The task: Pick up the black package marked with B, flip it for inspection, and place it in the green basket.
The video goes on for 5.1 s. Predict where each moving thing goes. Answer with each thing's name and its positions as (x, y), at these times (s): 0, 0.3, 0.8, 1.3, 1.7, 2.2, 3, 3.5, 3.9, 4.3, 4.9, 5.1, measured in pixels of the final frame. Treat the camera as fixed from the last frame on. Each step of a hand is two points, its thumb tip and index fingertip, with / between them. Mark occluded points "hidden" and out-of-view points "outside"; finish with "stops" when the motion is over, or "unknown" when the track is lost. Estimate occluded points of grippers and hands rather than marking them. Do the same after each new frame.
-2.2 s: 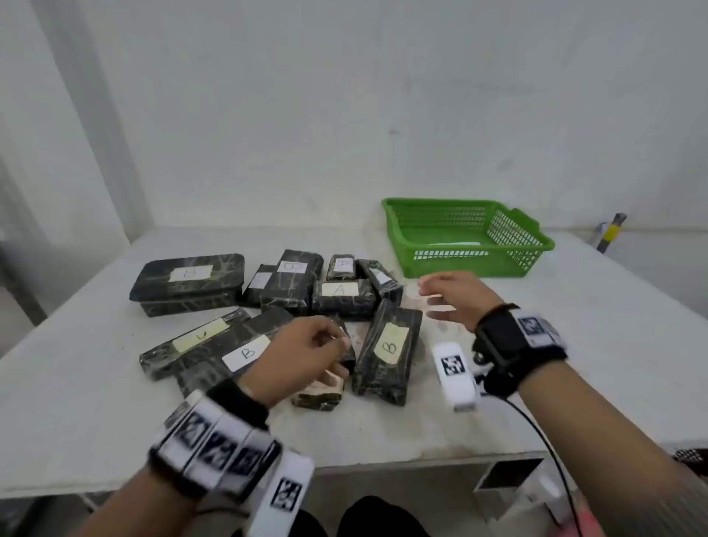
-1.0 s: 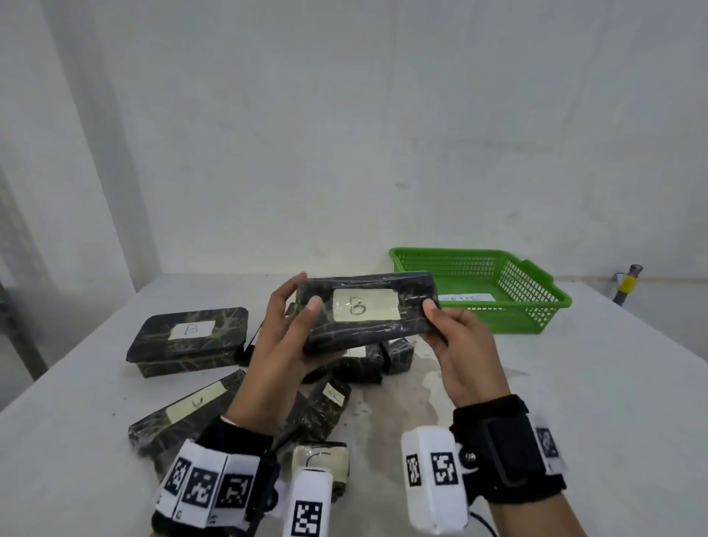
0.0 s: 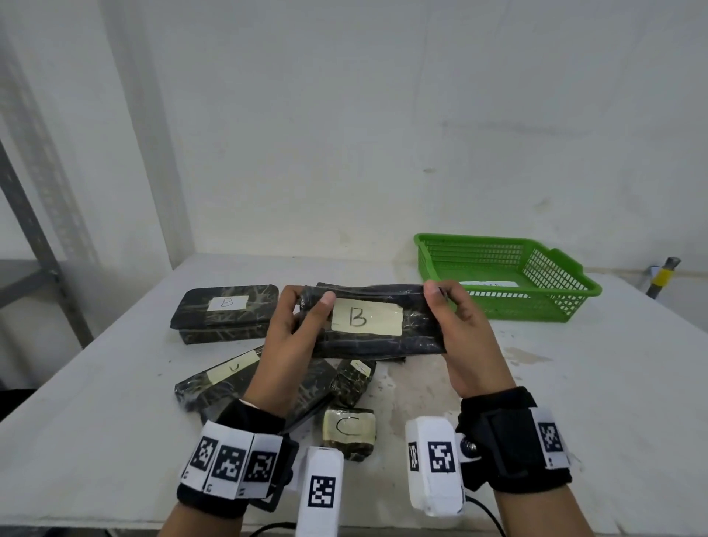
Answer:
black wrapped package marked B: (371, 321) (358, 339) (331, 374) (319, 381) (329, 385) (324, 382) (332, 360) (338, 365) (318, 367) (315, 368) stops
left hand: (334, 290)/(325, 289) (328, 309)/(319, 306) (312, 353)/(296, 339) (295, 368)/(279, 358) (309, 389)/(290, 357) (303, 389)/(284, 358) (306, 357)/(293, 334) (312, 367)/(296, 340) (280, 343)/(278, 347) (290, 344)/(283, 350) (274, 336)/(266, 352) (280, 331)/(272, 351)
right hand: (429, 284)/(422, 295) (407, 298)/(400, 312) (364, 349)/(370, 339) (354, 359)/(357, 351) (357, 391)/(366, 361) (351, 382)/(360, 355) (364, 371)/(370, 328) (371, 371)/(376, 341) (352, 372)/(355, 340) (358, 333)/(364, 346) (353, 333)/(356, 340) (358, 329)/(362, 341)

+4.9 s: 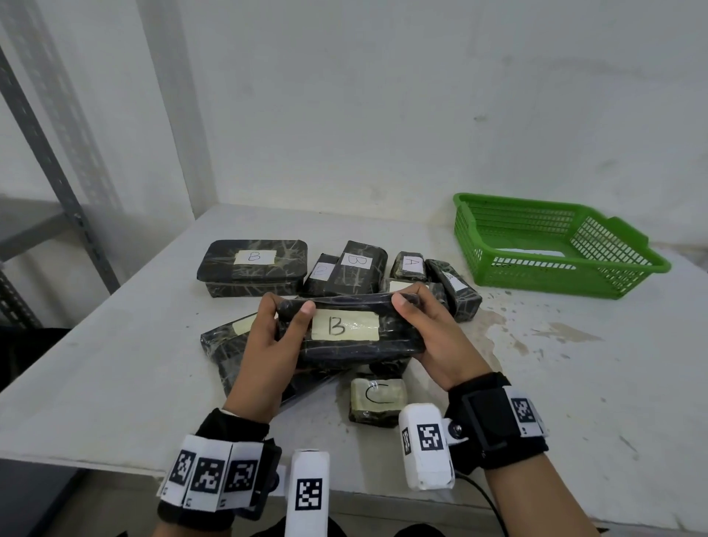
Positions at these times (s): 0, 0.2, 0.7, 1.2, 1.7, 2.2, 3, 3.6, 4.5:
black wrapped package marked B: (350, 330) (355, 333) (369, 312) (370, 313) (377, 314) (386, 317) (392, 318) (387, 308) (399, 241)
left hand: (314, 296)/(303, 313) (322, 291)/(309, 312) (311, 270)/(326, 282) (315, 272)/(327, 274) (345, 297)/(345, 284) (357, 306)/(352, 289) (359, 315)/(354, 295) (352, 273)/(339, 278) (371, 226)/(362, 209)
right hand: (397, 298)/(399, 305) (404, 294)/(407, 308) (415, 295)/(425, 254) (426, 285)/(402, 286) (437, 279)/(409, 288) (425, 297)/(415, 292) (421, 322)/(424, 295) (451, 279)/(424, 280) (456, 220)/(435, 234)

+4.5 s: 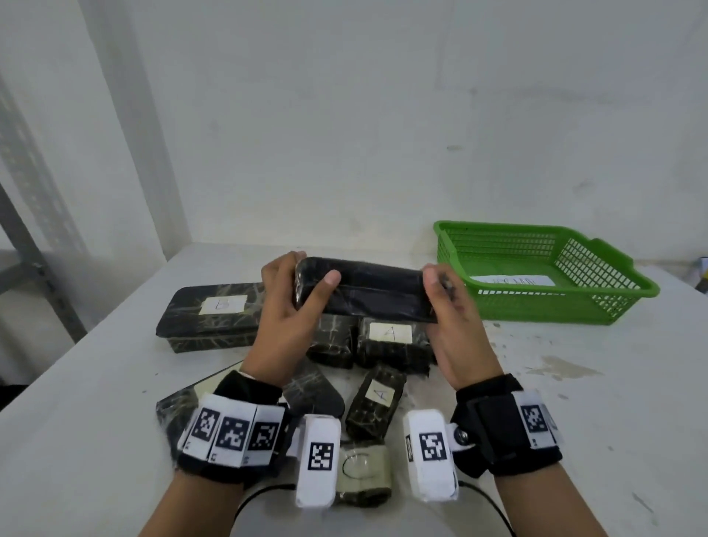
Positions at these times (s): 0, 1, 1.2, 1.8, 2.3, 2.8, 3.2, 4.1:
black wrapped package marked B: (368, 290) (382, 278) (378, 285) (381, 296) (374, 315) (390, 357) (394, 365) (381, 357)
left hand: (335, 277)/(328, 255) (345, 270)/(349, 257) (347, 276)/(344, 260) (336, 287)/(332, 259) (332, 270)/(317, 264) (340, 310)/(341, 311) (353, 321)/(344, 314) (337, 342)/(324, 316)
right hand: (427, 267)/(409, 278) (429, 295)/(431, 262) (429, 297)/(431, 264) (426, 303)/(435, 268) (424, 304)/(431, 280) (467, 314)/(467, 331) (452, 311)/(474, 339) (417, 334)/(447, 325)

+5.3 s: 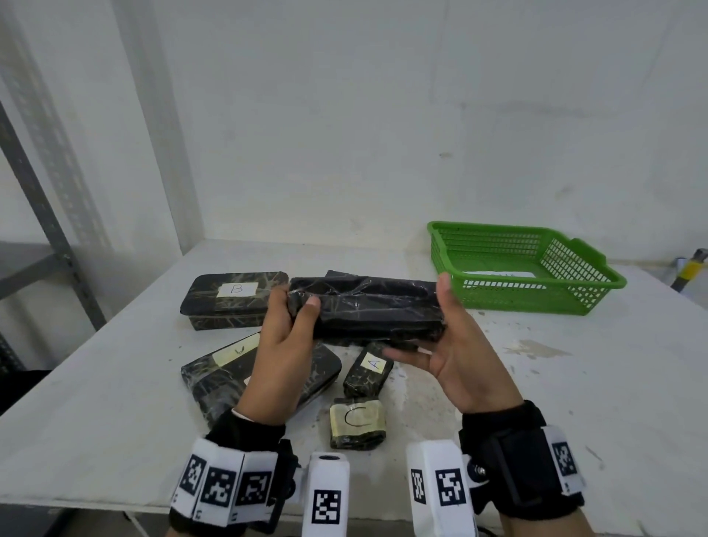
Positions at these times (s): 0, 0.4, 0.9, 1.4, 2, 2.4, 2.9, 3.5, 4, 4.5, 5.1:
black wrapped package marked B: (366, 310) (359, 314) (360, 316) (368, 324) (373, 323) (372, 325) (365, 320) (362, 319) (361, 328) (365, 334) (372, 333)
left hand: (312, 295)/(315, 304) (321, 274)/(305, 282) (351, 298)/(315, 297) (339, 309)/(321, 307) (330, 297)/(317, 299) (326, 295)/(324, 300) (318, 289)/(315, 303) (381, 341)/(327, 272) (362, 331)/(364, 305) (351, 344)/(359, 311) (357, 330)/(365, 308)
right hand: (437, 279)/(399, 287) (424, 280)/(394, 288) (408, 289)/(391, 289) (392, 308)/(394, 298) (418, 294)/(404, 295) (423, 296)/(406, 296) (433, 299)/(408, 303) (363, 338)/(385, 298) (387, 313)/(363, 295) (387, 306)/(367, 318) (385, 316)/(371, 316)

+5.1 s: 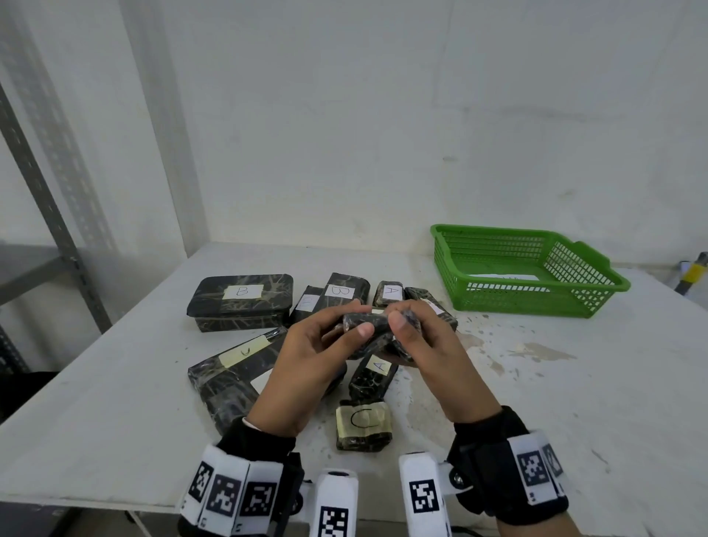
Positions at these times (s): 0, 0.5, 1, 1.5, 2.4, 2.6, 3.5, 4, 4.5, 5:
black wrapped package marked B: (378, 334) (386, 343) (390, 351) (367, 324) (378, 311) (375, 310) (362, 319) (364, 324) (362, 324) (364, 308)
left hand: (364, 331)/(371, 309) (376, 332)/(378, 314) (371, 348)/(378, 323) (349, 356)/(345, 298) (362, 309)/(353, 267) (347, 283)/(364, 261) (344, 308)/(347, 291) (346, 311)/(349, 296) (345, 309)/(352, 293) (328, 299)/(340, 297)
right hand: (392, 317)/(378, 318) (409, 320)/(390, 326) (394, 350)/(391, 344) (387, 322)/(388, 306) (380, 318)/(394, 280) (371, 330)/(388, 286) (382, 299)/(368, 292) (376, 312)/(370, 303) (382, 311)/(374, 298) (403, 295)/(402, 258)

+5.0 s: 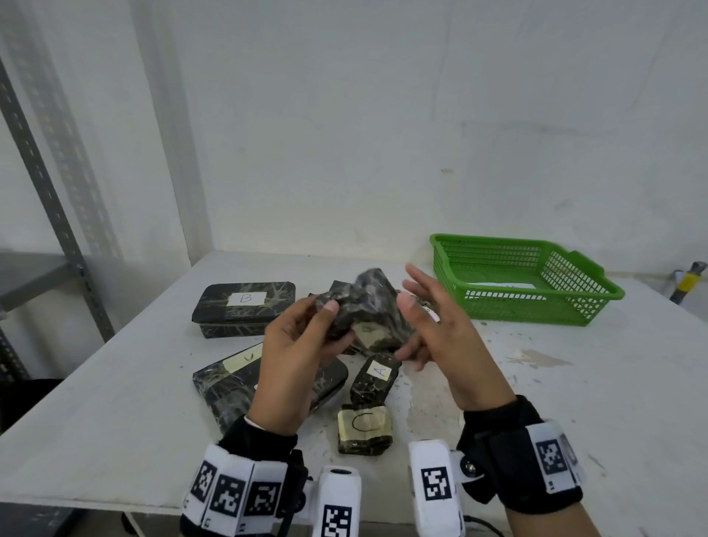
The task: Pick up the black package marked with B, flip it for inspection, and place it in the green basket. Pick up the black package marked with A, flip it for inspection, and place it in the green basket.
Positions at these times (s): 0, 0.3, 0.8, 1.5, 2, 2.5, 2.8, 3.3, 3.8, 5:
black wrapped package marked B: (366, 312) (380, 310) (426, 311) (519, 249) (482, 241) (469, 268) (467, 270) (470, 263) stops
black wrapped package marked A: (399, 328) (399, 328) (399, 328) (399, 328) (399, 328) (399, 328) (399, 328) (399, 328) (399, 328) (391, 310)
left hand: (332, 304)/(344, 303) (325, 294)/(335, 306) (358, 301)/(378, 303) (456, 270)/(452, 276) (456, 280)/(446, 263) (453, 280)/(451, 257) (453, 280)/(451, 258) (454, 275)/(447, 262) (407, 272)/(412, 268) (364, 290)/(362, 297)
right hand: (403, 301)/(402, 266) (423, 322)/(423, 293) (482, 311)/(478, 291) (556, 237)/(551, 239) (503, 232)/(504, 237) (490, 253)/(500, 263) (492, 270)/(499, 270) (503, 243)/(507, 247) (473, 253)/(473, 254) (406, 343)/(410, 311)

